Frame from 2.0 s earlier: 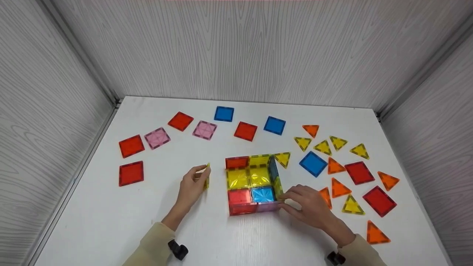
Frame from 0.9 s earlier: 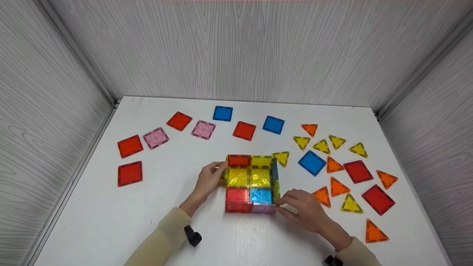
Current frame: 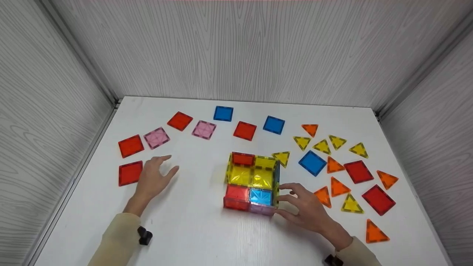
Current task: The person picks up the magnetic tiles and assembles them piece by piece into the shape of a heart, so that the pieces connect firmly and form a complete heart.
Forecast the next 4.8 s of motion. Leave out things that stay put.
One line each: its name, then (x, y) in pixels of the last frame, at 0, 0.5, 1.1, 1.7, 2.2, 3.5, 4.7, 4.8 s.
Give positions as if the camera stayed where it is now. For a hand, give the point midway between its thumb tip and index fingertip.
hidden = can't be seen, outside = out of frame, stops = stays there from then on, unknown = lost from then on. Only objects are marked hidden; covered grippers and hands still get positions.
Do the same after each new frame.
multicolored magnetic tile box: (252, 184) (252, 184) (252, 184) (252, 184) (252, 184) (251, 184) (235, 181) (235, 180)
red square tile: (130, 173) (133, 171) (139, 175) (152, 176) (184, 177) (221, 194) (207, 191) (208, 191)
left hand: (172, 159) (137, 165) (141, 170) (155, 169) (185, 165) (225, 176) (210, 172) (209, 171)
right hand: (272, 203) (272, 203) (272, 202) (272, 203) (272, 202) (272, 203) (256, 188) (257, 186)

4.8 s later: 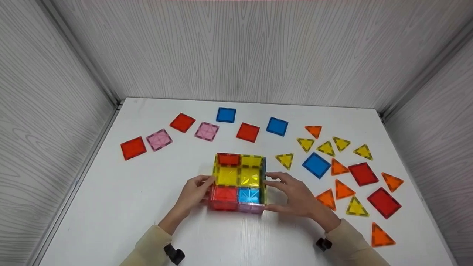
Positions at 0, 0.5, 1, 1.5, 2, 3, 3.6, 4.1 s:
blue square tile: (277, 126) (277, 126) (277, 126) (274, 130) (276, 135) (252, 167) stops
right hand: (261, 189) (270, 141) (272, 129) (272, 131) (272, 139) (251, 162) (251, 133) (248, 135)

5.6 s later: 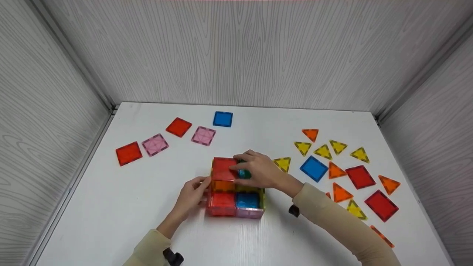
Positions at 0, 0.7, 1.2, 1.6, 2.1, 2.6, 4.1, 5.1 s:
red square tile: (129, 154) (129, 154) (129, 154) (127, 152) (137, 160) (138, 167) (250, 195) (250, 196)
left hand: (210, 175) (205, 172) (162, 154) (142, 153) (143, 158) (138, 163) (253, 196) (205, 156)
right hand: (229, 172) (258, 185) (258, 187) stops

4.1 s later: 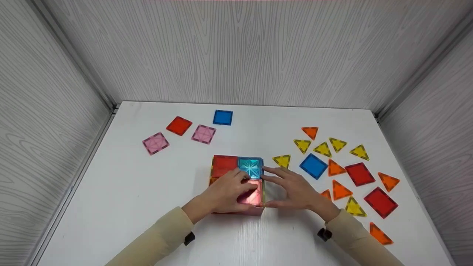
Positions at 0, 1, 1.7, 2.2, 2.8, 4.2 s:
pink square tile: (155, 143) (155, 143) (157, 143) (160, 146) (185, 154) (223, 191)
left hand: (253, 193) (205, 154) (155, 140) (158, 144) (185, 154) (223, 187)

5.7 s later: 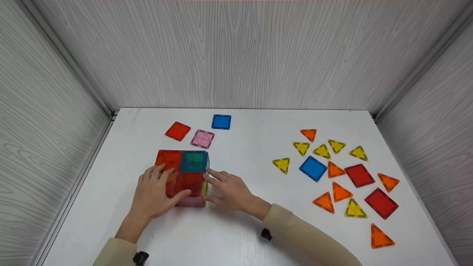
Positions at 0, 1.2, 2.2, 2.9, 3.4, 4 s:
multicolored magnetic tile box: (180, 178) (164, 173) (132, 164) (129, 164) stops
blue square tile: (194, 162) (180, 157) (148, 148) (143, 147) stops
red square tile: (168, 160) (153, 157) (123, 147) (118, 146) stops
red square tile: (189, 184) (177, 178) (141, 170) (134, 168) stops
pink square tile: hidden (143, 179) (108, 167) stops
yellow triangle tile: (282, 164) (280, 166) (235, 181) (223, 181) stops
yellow triangle tile: (302, 148) (302, 148) (302, 148) (302, 148) (301, 148) (287, 154)
left hand: (179, 178) (182, 176) (146, 168) (167, 168) (222, 179) (224, 180)
right hand: (201, 183) (280, 167) (236, 181) (251, 165) (294, 147) (282, 155)

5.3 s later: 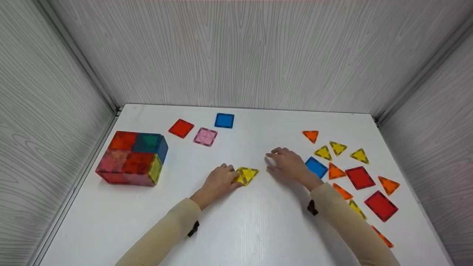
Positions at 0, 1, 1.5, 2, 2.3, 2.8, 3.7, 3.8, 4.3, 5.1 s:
yellow triangle tile: (238, 179) (238, 178) (239, 179) (240, 179) (241, 179) (243, 178) (228, 178) (226, 176) (211, 166) (210, 165)
yellow triangle tile: (249, 174) (249, 174) (250, 174) (250, 174) (250, 174) (251, 174) (237, 173) (235, 172) (221, 163) (220, 163)
orange triangle tile: (311, 136) (298, 142) (286, 153) (275, 171) (263, 179) (260, 179) (246, 179) (244, 177) (229, 166) (231, 165)
left hand: (237, 178) (237, 178) (241, 174) (243, 176) (244, 176) (244, 175) (226, 171) (223, 169) (209, 160) (201, 165)
right hand: (264, 158) (292, 150) (279, 151) (268, 170) (260, 176) (255, 172) (244, 169) (241, 168) (227, 161) (271, 172)

